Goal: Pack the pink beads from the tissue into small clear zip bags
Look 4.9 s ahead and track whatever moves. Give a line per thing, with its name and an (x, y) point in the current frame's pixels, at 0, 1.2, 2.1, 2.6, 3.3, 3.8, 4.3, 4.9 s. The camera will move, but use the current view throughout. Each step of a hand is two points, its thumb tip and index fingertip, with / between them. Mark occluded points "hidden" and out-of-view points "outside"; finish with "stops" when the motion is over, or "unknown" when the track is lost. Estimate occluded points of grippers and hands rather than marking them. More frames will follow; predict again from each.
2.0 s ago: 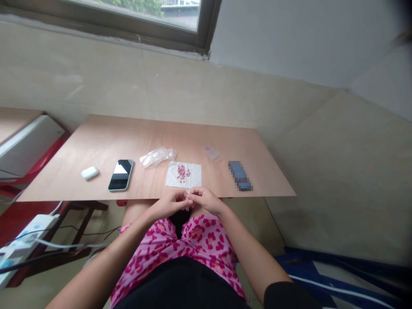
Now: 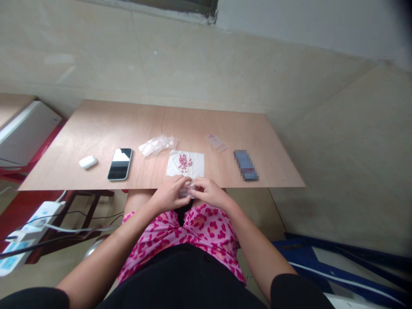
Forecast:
small clear zip bag: (188, 190) (190, 178) (185, 177) (184, 178) (185, 178) (188, 176) (188, 182) (175, 157)
left hand: (189, 197)/(192, 185) (180, 174)/(178, 163) (176, 168)/(175, 172) (174, 169)/(175, 170) (175, 168)/(176, 170) (176, 171)/(175, 163) (194, 192)/(196, 176) (178, 168)/(175, 160)
right hand: (191, 192)/(192, 196) (196, 185)/(193, 176) (193, 186)/(188, 173) (191, 185)/(188, 172) (193, 185)/(189, 174) (194, 183)/(191, 172) (192, 187)/(188, 183) (202, 175)/(199, 171)

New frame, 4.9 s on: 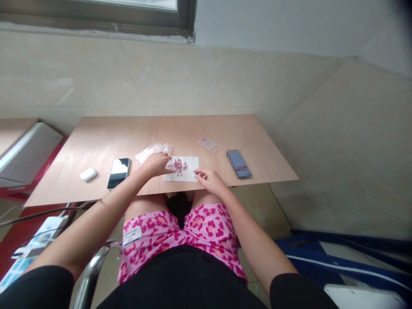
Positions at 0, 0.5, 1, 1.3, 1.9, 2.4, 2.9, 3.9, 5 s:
small clear zip bag: (170, 162) (172, 161) (162, 149) (142, 147) (146, 153) hidden hidden hidden hidden
small clear zip bag: (209, 146) (209, 146) (209, 146) (209, 146) (209, 146) (209, 146) (206, 143) (199, 163) (180, 172)
left hand: (173, 172)/(170, 165) (173, 172)/(171, 167) (166, 150)/(167, 152) (144, 138)/(146, 140) (153, 157)/(145, 148) (176, 205)/(182, 211) (180, 206)/(186, 210) (173, 179)/(179, 178) (171, 173)/(176, 177)
right hand: (196, 176)/(192, 173) (196, 178)/(192, 175) (194, 180)/(190, 177) (192, 182)/(188, 179) (191, 183)/(187, 180) (201, 162)/(203, 151) (208, 150)/(209, 138) (196, 155)/(194, 159) (189, 174)/(189, 177)

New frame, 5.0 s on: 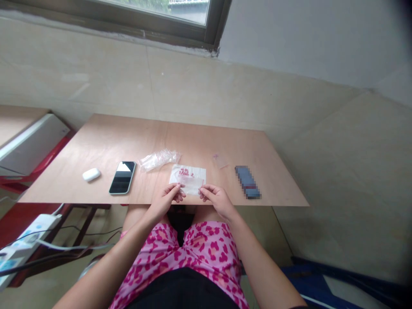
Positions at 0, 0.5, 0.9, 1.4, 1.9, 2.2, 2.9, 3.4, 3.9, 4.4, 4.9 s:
small clear zip bag: (191, 185) (191, 187) (190, 190) (189, 199) (190, 202) (189, 201) (188, 201) (187, 199) (189, 205) (188, 208) (187, 205)
left hand: (181, 185)/(184, 190) (181, 185)/(182, 192) (179, 186)/(177, 191) (186, 194)/(178, 202) (194, 204)/(185, 212) (193, 200)/(188, 212) (186, 210)/(182, 213) (182, 201)/(178, 207) (195, 213)/(193, 200) (195, 220)/(193, 206) (196, 216)/(194, 200)
right hand: (200, 189)/(199, 192) (200, 192)/(202, 195) (197, 197)/(199, 199) (191, 200)/(188, 200) (186, 209)/(192, 210) (187, 206)/(186, 212) (191, 208)/(192, 212) (192, 203)/(189, 203) (191, 201)/(187, 203) (192, 216)/(190, 214) (192, 211)/(189, 207)

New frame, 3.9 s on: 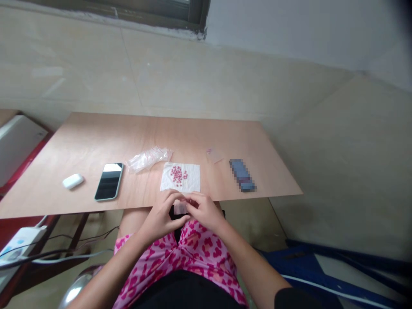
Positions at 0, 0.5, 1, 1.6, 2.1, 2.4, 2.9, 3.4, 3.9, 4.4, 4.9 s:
small clear zip bag: (181, 207) (180, 210) (179, 206) (176, 170) (177, 167) (178, 168) (179, 167) (177, 168) (178, 171) (177, 173) (169, 173)
left hand: (188, 215)/(186, 201) (189, 222)/(186, 207) (189, 218)/(186, 200) (170, 184)/(167, 171) (170, 182)/(171, 170) (172, 182)/(173, 171) (168, 179)/(171, 171) (167, 179)/(171, 169) (170, 173)/(173, 161) (169, 177)/(176, 164) (163, 180)/(170, 167)
right hand: (184, 203)/(179, 205) (185, 219)/(183, 216) (185, 213)/(181, 209) (188, 164)/(180, 164) (185, 166)/(179, 171) (185, 166)/(180, 173) (185, 166)/(180, 173) (184, 165)/(179, 173) (179, 170)/(178, 169) (181, 170)/(180, 173) (178, 173)/(178, 175)

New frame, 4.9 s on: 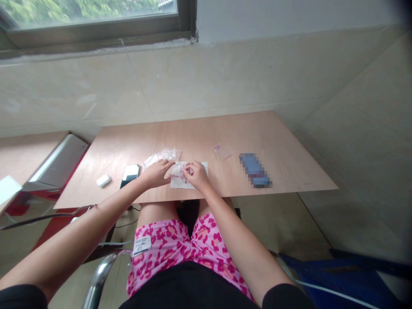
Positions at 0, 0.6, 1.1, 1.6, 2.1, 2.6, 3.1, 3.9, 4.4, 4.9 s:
small clear zip bag: (176, 171) (170, 157) (166, 159) (151, 149) (154, 161) (156, 160) (159, 158) (155, 156) hidden hidden
left hand: (171, 177)/(177, 165) (165, 174)/(170, 165) (165, 168)/(170, 157) (151, 156)/(148, 146) (154, 168)/(152, 154) (156, 166)/(152, 160) (162, 168)/(156, 159) (160, 164)/(159, 161) (193, 220)/(194, 216) (187, 219)/(188, 215)
right hand: (184, 170)/(185, 172) (186, 166)/(186, 168) (188, 164)/(187, 168) (188, 164)/(188, 170) (188, 165)/(188, 170) (187, 165)/(187, 170) (188, 165)/(187, 171) (186, 166)/(186, 170) (218, 157)/(220, 152) (222, 161)/(221, 156)

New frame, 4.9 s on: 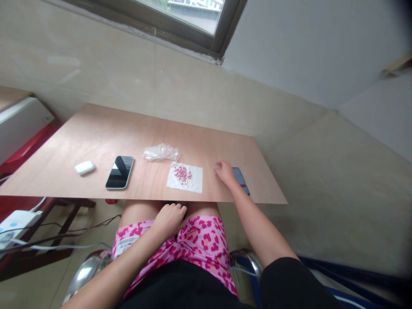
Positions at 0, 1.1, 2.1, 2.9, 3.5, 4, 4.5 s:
small clear zip bag: (218, 167) (191, 201) (189, 196) (189, 203) (188, 203) (188, 204) (186, 208)
left hand: (184, 220)/(184, 216) (193, 194)/(191, 196) (187, 191)/(184, 191) (194, 201)/(191, 212) (187, 204)/(181, 210) (192, 204)/(189, 212) (194, 212)/(193, 195)
right hand: (217, 169)/(216, 165) (200, 189)/(197, 191) (199, 196)/(198, 202) (192, 206)/(191, 211) (194, 204)/(198, 205) (194, 207)/(189, 209) (194, 206)/(187, 205)

